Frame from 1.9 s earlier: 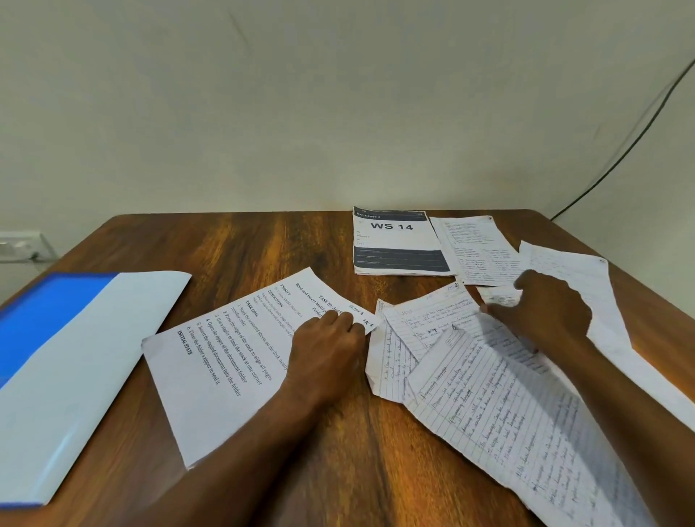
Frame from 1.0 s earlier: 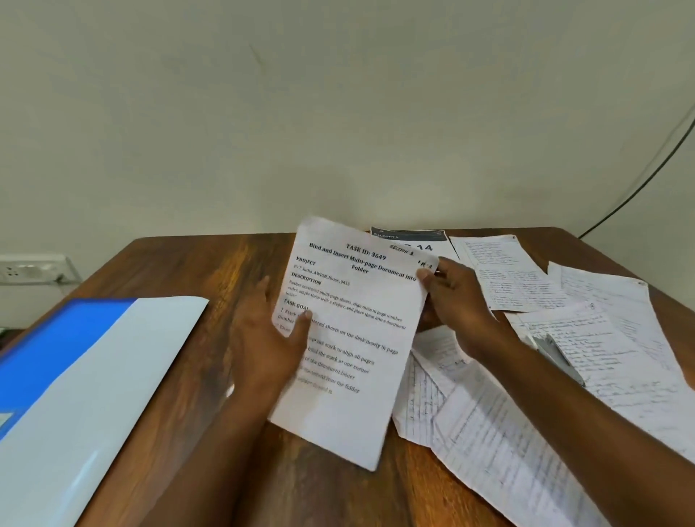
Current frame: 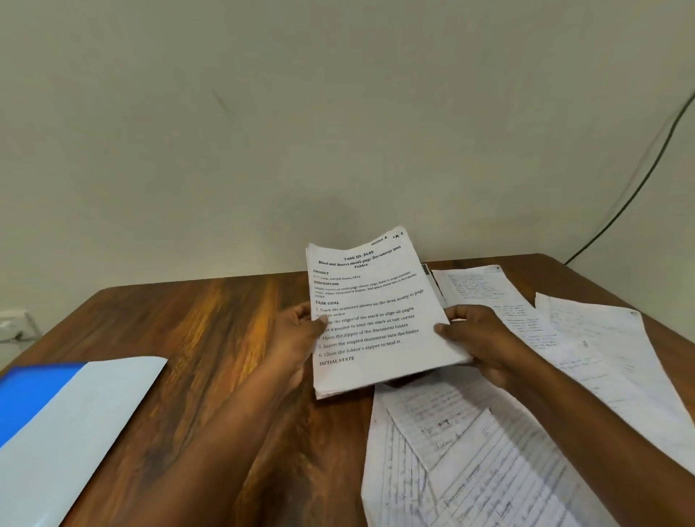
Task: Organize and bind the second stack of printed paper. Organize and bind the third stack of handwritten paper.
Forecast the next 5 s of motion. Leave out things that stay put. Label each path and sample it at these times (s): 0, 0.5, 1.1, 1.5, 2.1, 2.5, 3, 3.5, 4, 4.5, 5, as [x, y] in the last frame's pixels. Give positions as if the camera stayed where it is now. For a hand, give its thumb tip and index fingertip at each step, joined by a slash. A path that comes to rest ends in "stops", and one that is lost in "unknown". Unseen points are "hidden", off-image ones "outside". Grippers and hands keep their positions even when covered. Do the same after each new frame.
stack of printed task sheets: [378, 313] [399, 303] [396, 307] [397, 319] [397, 308] stops
silver stapler: [546, 429] [546, 429] [546, 429] [546, 429] [546, 429] [546, 429] [546, 429] [512, 412] [484, 398] [461, 387] [509, 401]
handwritten lined sheet, page 1: [505, 484] [505, 484] [505, 484] [505, 484] outside outside outside outside outside outside outside
handwritten lined sheet, page 2: [437, 413] [437, 413] [437, 413] [437, 413] [436, 420] [394, 413] [346, 395] [348, 392] [296, 392] [285, 380] [294, 374]
handwritten lined sheet, page 3: [391, 473] [391, 473] [391, 473] [391, 473] outside [520, 446] [520, 446] [520, 446] hidden hidden hidden
handwritten sheet with diagram: [614, 391] [614, 391] [614, 391] [614, 391] [614, 391] [614, 391] [614, 391] [580, 482] [460, 465] [440, 472] [440, 472]
handwritten notebook sheet: [614, 342] [614, 342] [614, 342] [614, 342] [614, 342] [614, 342] [614, 342] [614, 342] [614, 342] [614, 342] [606, 363]
left hand: [327, 321]/[325, 311] [362, 311]/[349, 298] [346, 318]/[346, 304] [343, 328]/[352, 322] [455, 494]/[403, 388] [382, 483]/[359, 400] [344, 466]/[306, 383] [374, 474]/[336, 386] [305, 450]/[283, 378] [331, 473]/[319, 392] [326, 474]/[315, 388]
right hand: [435, 330]/[432, 326] [447, 309]/[449, 306] [450, 318]/[450, 305] [449, 338]/[452, 312] [456, 410]/[455, 379] [410, 458]/[413, 400] [414, 394]/[430, 363] [469, 416]/[482, 369] [353, 432]/[355, 373] [473, 388]/[479, 387] [540, 345]/[590, 339]

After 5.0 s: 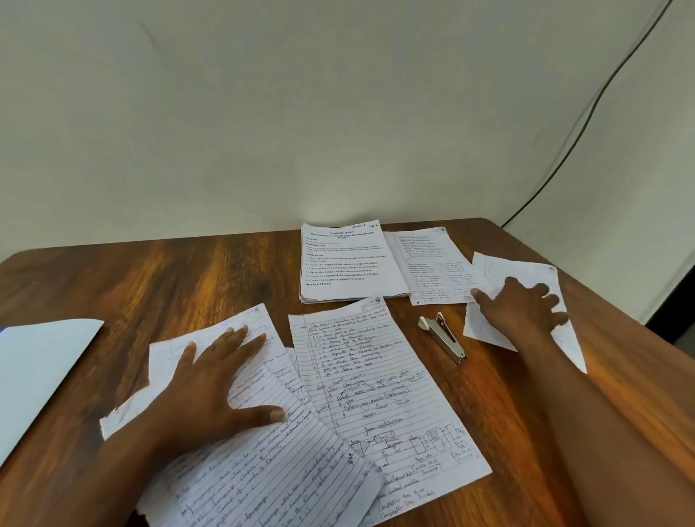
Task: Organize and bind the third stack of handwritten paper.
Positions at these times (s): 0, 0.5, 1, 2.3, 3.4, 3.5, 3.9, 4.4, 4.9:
handwritten lined sheet, page 1: [266, 456] [268, 450] [272, 451] [247, 505] [247, 505] [247, 505] [247, 505] [244, 465] [288, 446]
handwritten lined sheet, page 2: [244, 322] [243, 321] [242, 322] outside stops
handwritten two-column sheet: [432, 265] [432, 265] [437, 272] [228, 321] [168, 371] [163, 373] [153, 378] [99, 393] [99, 393]
handwritten notebook sheet: [523, 308] [506, 302] [502, 288] [302, 374] [285, 401] [287, 407] [269, 397] [219, 377] [205, 367]
left hand: [276, 406]/[266, 336] [275, 406]/[265, 334] [278, 410]/[267, 335] [179, 309]/[195, 302] [258, 387]/[230, 317] [270, 386]/[244, 315] [285, 375]/[256, 321] [214, 342]/[207, 330] [183, 333]/[182, 319]
right hand: [472, 294]/[513, 288] [460, 294]/[520, 278] [466, 290]/[527, 282] [291, 342]/[292, 313] [282, 363]/[280, 331] [276, 363]/[266, 338] [286, 353]/[280, 323] [248, 389]/[271, 346] [284, 390]/[284, 355]

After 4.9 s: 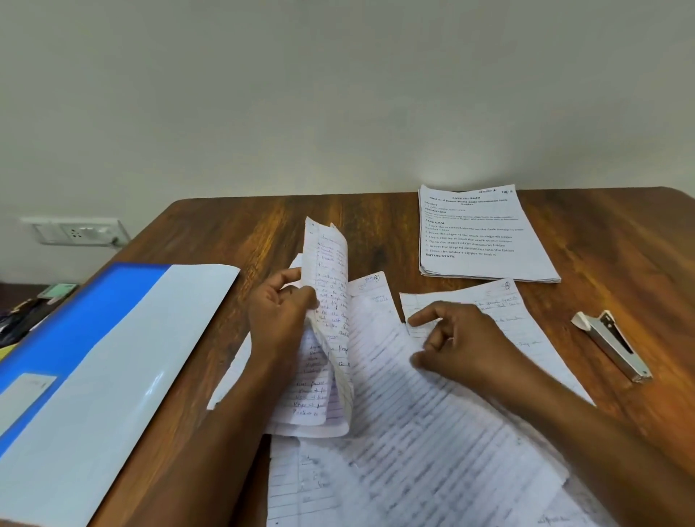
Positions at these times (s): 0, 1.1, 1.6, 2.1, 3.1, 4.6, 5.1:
handwritten lined sheet, page 1: [434, 435] [489, 431] [484, 431] [480, 430] [480, 430] [453, 432] [538, 426]
handwritten lined sheet, page 2: [367, 304] [367, 304] [367, 304] [367, 304] [367, 304] [307, 487] [403, 408]
handwritten notebook sheet: [329, 326] [335, 389] [331, 393] [330, 377] [334, 390] [340, 394] [335, 398]
left hand: [316, 290]/[313, 276] [376, 321]/[354, 269] [363, 317]/[346, 268] [344, 304]/[339, 263] [358, 313]/[352, 267] [372, 305]/[354, 268] [378, 311]/[349, 269]
right hand: [409, 366]/[410, 329] [426, 332]/[430, 294] [422, 333]/[442, 284] [416, 329]/[438, 285] [440, 307]/[449, 288] [383, 307]/[390, 303] [490, 297]/[494, 295]

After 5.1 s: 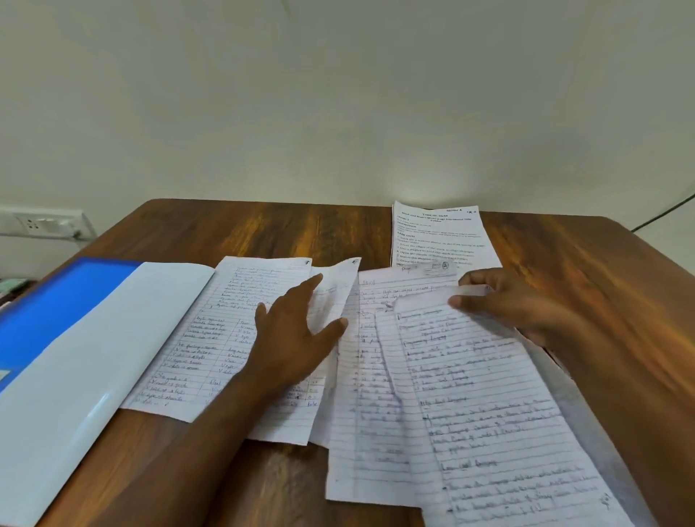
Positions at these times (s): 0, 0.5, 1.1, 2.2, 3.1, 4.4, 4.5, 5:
handwritten lined sheet, page 1: [483, 413] [464, 406] [425, 405] [363, 421] [360, 421] [364, 430] [367, 428] [373, 434]
handwritten lined sheet, page 2: [367, 402] [360, 390] [331, 407] [442, 403] [437, 388] [450, 449] [453, 448] hidden
handwritten notebook sheet: [304, 391] [347, 288] stops
left hand: [347, 311]/[321, 272] [346, 296]/[358, 298] [366, 296]/[340, 275] [337, 301]/[314, 263] [329, 300]/[334, 297] [344, 308]/[342, 303] [348, 309]/[347, 298] [338, 306]/[341, 312]
right hand: [450, 301]/[454, 300] [450, 294]/[451, 289] [432, 286]/[433, 289] [398, 314]/[396, 317] [411, 316]/[409, 297] [395, 317]/[392, 337] [393, 318]/[392, 337] [426, 306]/[422, 306]

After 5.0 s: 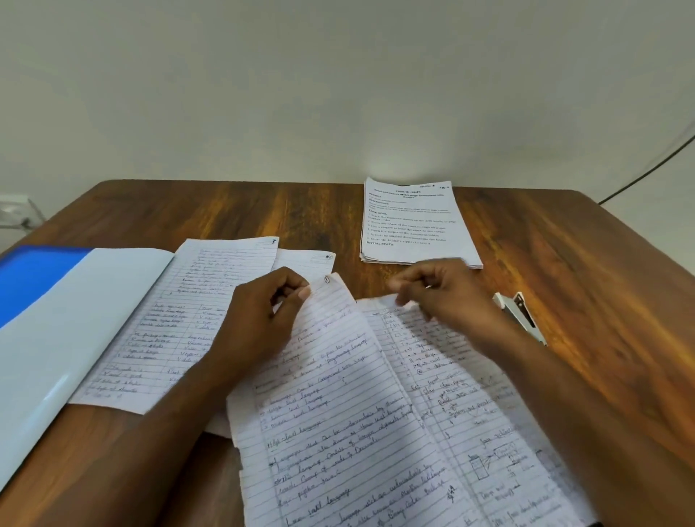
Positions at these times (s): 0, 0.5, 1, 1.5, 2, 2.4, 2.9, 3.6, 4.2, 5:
handwritten lined sheet, page 1: [342, 413] [278, 411] [278, 413] [279, 412] [282, 418] [281, 418] [270, 423] stops
handwritten lined sheet, page 3: hidden [377, 393] hidden hidden hidden hidden [363, 382] [367, 358] [364, 323] [380, 414]
handwritten sheet with diagram: [467, 413] [473, 419] [443, 418] [443, 401] [445, 400] [448, 388] [485, 402] [480, 405] stops
left hand: [305, 286]/[308, 293] [265, 281]/[269, 287] [266, 284]/[269, 292] [276, 288]/[279, 295] [289, 295]/[292, 302] [288, 296]/[293, 299] [279, 296]/[283, 299] [276, 295]/[280, 300] [277, 294]/[282, 298] [280, 299]/[285, 302]
right hand: [395, 283]/[392, 283] [360, 346]/[358, 310] [338, 362]/[319, 316] [416, 289]/[420, 290] [393, 284]/[394, 278] [411, 266]/[402, 277] [461, 295]/[471, 299] [373, 332]/[378, 300] [358, 334]/[369, 289] [341, 338]/[382, 330]

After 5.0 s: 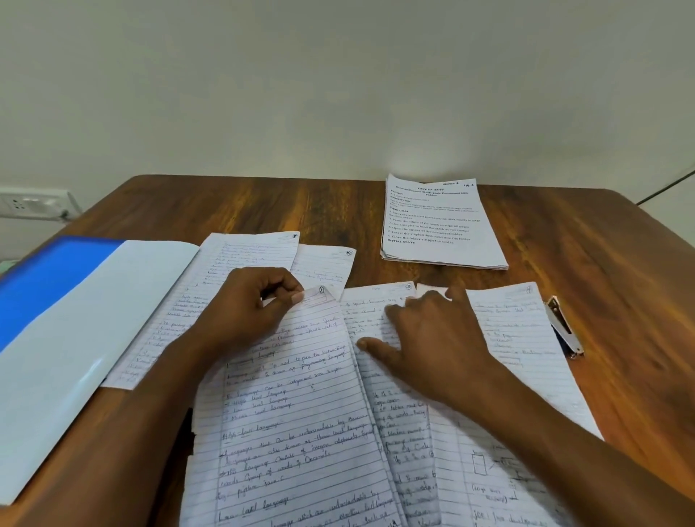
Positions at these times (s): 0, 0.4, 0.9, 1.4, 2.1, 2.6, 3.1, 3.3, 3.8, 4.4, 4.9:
handwritten lined sheet, page 1: [288, 418] [290, 418] [288, 413] [293, 408] [301, 401] [323, 410] [333, 409] [338, 408] [360, 406] [359, 409] [355, 417]
handwritten lined sheet, page 3: [396, 413] [406, 390] [404, 369] [418, 295] [427, 338] [421, 383] [426, 413] [431, 412] hidden hidden hidden
left hand: [300, 294]/[304, 297] [304, 294]/[307, 298] [303, 291]/[308, 292] [303, 287]/[307, 290] [300, 278]/[303, 280] [316, 283]/[318, 283] [337, 288]/[339, 290] [336, 284]/[339, 286] [336, 282]/[342, 269] [344, 282]/[347, 285] [352, 290]/[360, 293]
right hand: [359, 335]/[401, 328] [399, 308]/[422, 272] [414, 268]/[420, 271] [487, 230]/[488, 234] [462, 237]/[459, 242] [397, 286]/[394, 279] [378, 287]/[360, 312] [371, 287]/[369, 313] [370, 305]/[379, 326] [369, 303]/[366, 307] [377, 297]/[376, 289]

